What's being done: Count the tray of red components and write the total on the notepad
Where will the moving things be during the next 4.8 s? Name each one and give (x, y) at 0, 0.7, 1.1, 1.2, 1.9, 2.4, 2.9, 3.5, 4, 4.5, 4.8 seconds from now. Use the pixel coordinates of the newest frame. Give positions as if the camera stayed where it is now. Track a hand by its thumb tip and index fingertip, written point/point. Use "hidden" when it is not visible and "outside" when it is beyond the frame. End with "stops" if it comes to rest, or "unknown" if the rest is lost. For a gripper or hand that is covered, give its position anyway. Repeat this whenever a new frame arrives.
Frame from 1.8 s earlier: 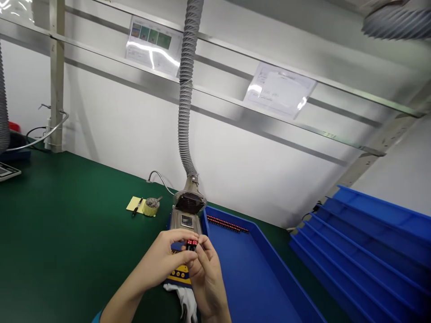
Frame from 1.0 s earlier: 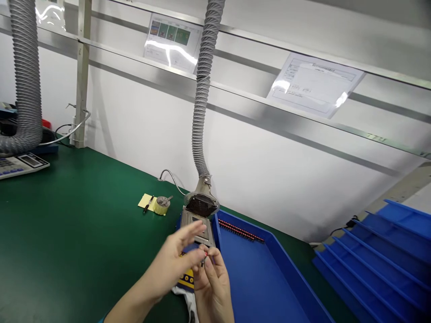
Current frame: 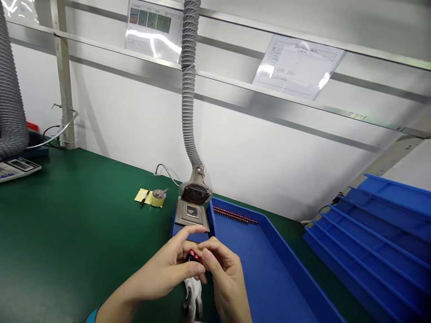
small red and black components: (195, 256) (188, 249) (180, 246) (180, 246) (179, 250) (176, 248) (177, 249) (176, 247) (174, 248) (175, 253) (175, 256)
left hand: (207, 266)/(207, 231) (200, 251)/(205, 240) (197, 243)/(198, 249) (196, 242)/(195, 252) (199, 246)/(197, 260) (195, 243)/(194, 256) (195, 244)/(194, 257) (195, 242)/(193, 256) (195, 243)/(191, 255) (192, 254)/(196, 262) (191, 250)/(192, 260)
right hand: (204, 246)/(198, 252) (201, 244)/(197, 259) (197, 244)/(192, 250) (196, 244)/(192, 249) (205, 246)/(204, 259) (203, 253)/(199, 245) (202, 251)/(200, 244) (202, 251)/(200, 244) (200, 263)/(194, 254) (205, 250)/(200, 270) (206, 256)/(201, 250)

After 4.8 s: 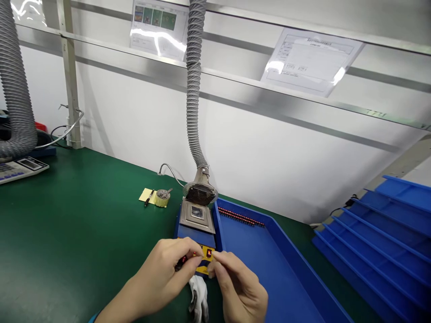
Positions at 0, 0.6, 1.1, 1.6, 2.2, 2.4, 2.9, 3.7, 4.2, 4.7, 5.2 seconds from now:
right hand: (214, 262)/(209, 256) (219, 258)/(215, 276) (212, 256)/(209, 276) (209, 262)/(207, 258) (209, 266)/(207, 266) (207, 265)/(206, 265) (216, 253)/(210, 268) (213, 260)/(209, 267) (217, 256)/(212, 272) (218, 251)/(216, 280) (211, 254)/(207, 270)

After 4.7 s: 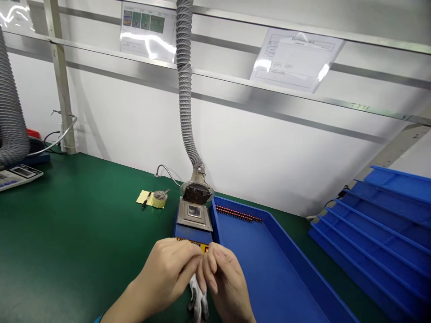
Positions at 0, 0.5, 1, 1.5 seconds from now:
small red and black components: (180, 259) (180, 258) (181, 258) (184, 237)
left hand: (197, 254)/(200, 264) (196, 255)/(201, 264) (201, 255)/(200, 267) (191, 240)/(191, 219)
right hand: (211, 246)/(209, 274) (205, 250)/(201, 266) (202, 259)/(202, 260) (205, 243)/(203, 247)

